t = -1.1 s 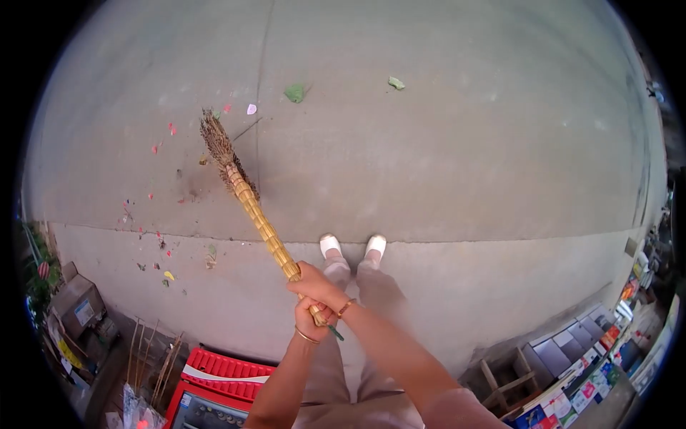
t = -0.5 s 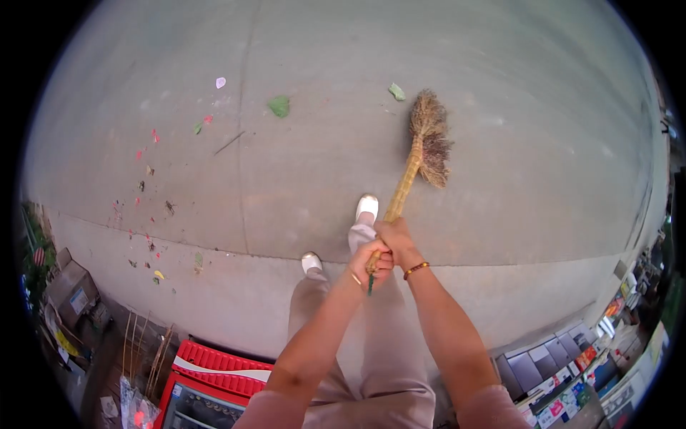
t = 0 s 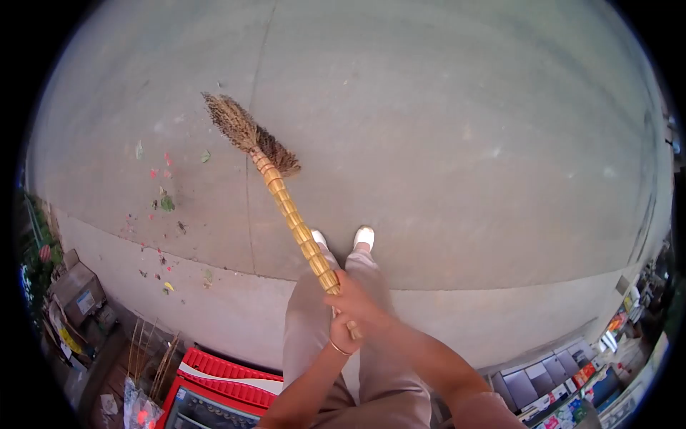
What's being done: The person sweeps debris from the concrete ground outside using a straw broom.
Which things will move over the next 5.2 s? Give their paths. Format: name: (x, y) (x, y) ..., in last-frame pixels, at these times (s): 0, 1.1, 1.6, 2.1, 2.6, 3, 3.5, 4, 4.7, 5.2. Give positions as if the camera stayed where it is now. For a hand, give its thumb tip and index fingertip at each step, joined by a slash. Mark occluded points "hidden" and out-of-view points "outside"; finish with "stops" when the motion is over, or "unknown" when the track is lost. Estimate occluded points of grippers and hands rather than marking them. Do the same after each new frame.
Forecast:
straw broom: (274, 184) (243, 50) (286, 6) outside outside (132, 24) outside (115, 9) (113, 16) hidden
left hand: (353, 312)/(354, 316) (294, 138)/(293, 142) (266, 40)/(264, 42) outside outside outside outside unknown
right hand: (328, 294)/(333, 278) (264, 127)/(277, 122) (264, 52)/(273, 57) outside outside (148, 13)/(154, 15) outside unknown

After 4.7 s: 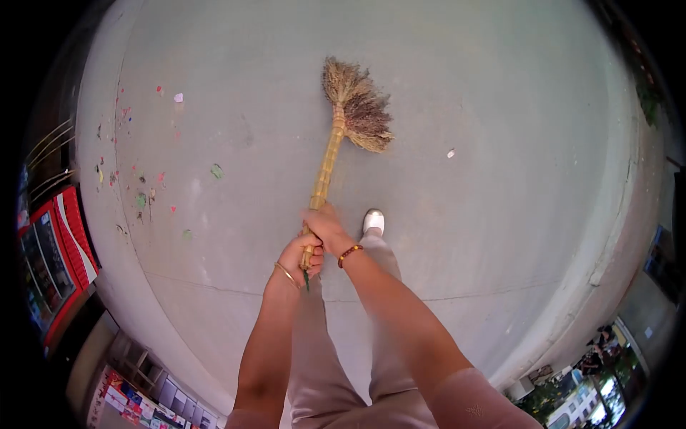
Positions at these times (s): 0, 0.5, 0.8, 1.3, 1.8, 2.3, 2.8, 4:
straw broom: (332, 148) (363, 168) (371, 204) (159, 201) (181, 296) (128, 245) (139, 281) (142, 333)
left hand: (323, 239)/(320, 241) (348, 303)/(347, 302) (358, 251)/(351, 257) (226, 305)/(232, 303) (193, 313)/(195, 308) (161, 315)/(161, 317) (147, 293)/(144, 292) (156, 356)/(152, 356)
right hand: (308, 214)/(310, 216) (339, 273)/(349, 267) (361, 233)/(363, 239) (205, 292)/(213, 282) (203, 309)/(211, 312) (158, 308)/(165, 298) (147, 287)/(153, 293) (151, 352)/(154, 353)

